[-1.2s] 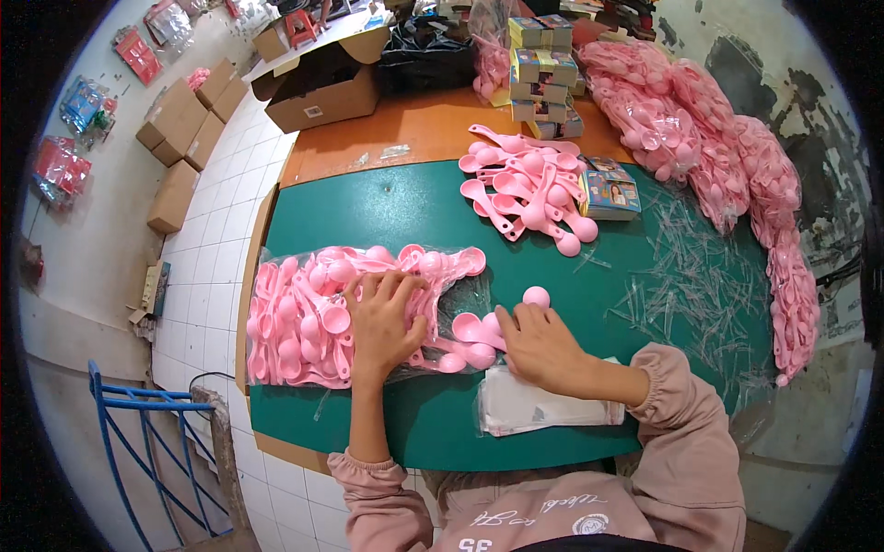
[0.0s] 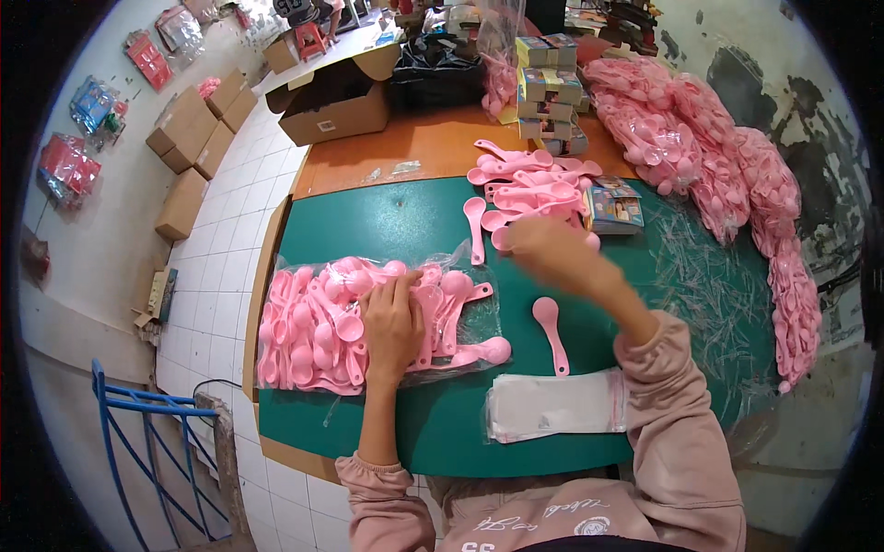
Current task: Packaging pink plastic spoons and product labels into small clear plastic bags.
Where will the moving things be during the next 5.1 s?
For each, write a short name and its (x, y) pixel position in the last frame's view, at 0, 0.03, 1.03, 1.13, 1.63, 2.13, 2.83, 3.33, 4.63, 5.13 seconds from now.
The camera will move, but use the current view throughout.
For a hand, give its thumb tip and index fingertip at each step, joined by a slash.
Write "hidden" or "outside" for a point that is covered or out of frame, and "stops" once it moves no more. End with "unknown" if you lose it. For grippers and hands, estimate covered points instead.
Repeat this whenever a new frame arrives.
large clear bag of pink spoons: (370, 324) (374, 322) (368, 323) (371, 321) (368, 321) (368, 321) (366, 322) (367, 323) (394, 318) (396, 319)
pink plastic spoon: (551, 331) (551, 331) (551, 331) (551, 331) (551, 331) (551, 331) (538, 290) hidden hidden hidden
handful of pink spoons: hidden hidden (489, 320) (484, 317) (530, 201) (538, 206) (538, 206) (538, 206) hidden hidden
pink plastic spoon: hidden hidden hidden hidden (512, 269) (515, 302) (526, 289) (547, 266) stops
left hand: (414, 296)/(419, 273) (413, 296)/(419, 273) (414, 297)/(420, 273) (415, 297)/(421, 272) (416, 297)/(422, 272) (417, 297)/(422, 272) (409, 293)/(415, 269) (402, 289)/(405, 268) (295, 290)/(292, 288) (297, 289)/(292, 286)
right hand: (541, 234)/(539, 225) (512, 266)/(508, 257) (520, 314)/(502, 291) (518, 319)/(505, 302) (535, 217)/(536, 205) (544, 303)/(511, 275) (556, 292)/(552, 279) (459, 315)/(443, 299) (638, 183)/(633, 175) (617, 240)/(603, 190)

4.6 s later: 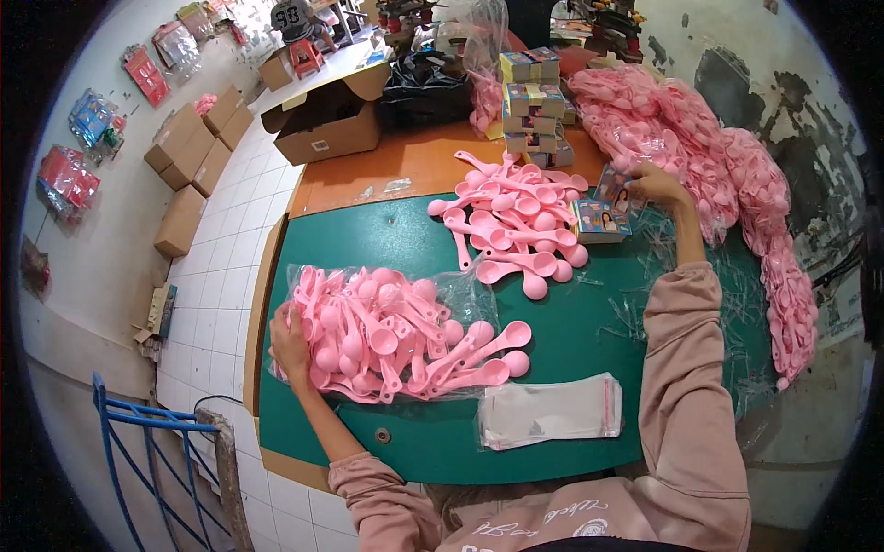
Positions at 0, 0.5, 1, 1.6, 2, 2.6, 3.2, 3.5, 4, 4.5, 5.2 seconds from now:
stack of printed product labels: (601, 221) (595, 218) (613, 245) (627, 255) stops
loose printed label: (613, 186) (610, 202) (606, 219) stops
small bunch of pink spoons: (486, 373) (486, 373) (486, 373) (486, 373) (486, 373) (486, 373) (522, 298) hidden hidden hidden hidden
handful of pink spoons: hidden hidden hidden hidden hidden hidden hidden hidden (481, 305) (534, 221) (525, 212)
right hand: (621, 192)/(616, 184) (603, 249)/(587, 200) (622, 276)/(611, 222) (503, 357)/(473, 342) (491, 352)/(481, 343) (527, 275)/(532, 256) (549, 310)/(544, 297) (512, 337)/(505, 326) (481, 343)/(453, 331) (569, 251)/(549, 239) (537, 268)/(525, 259)

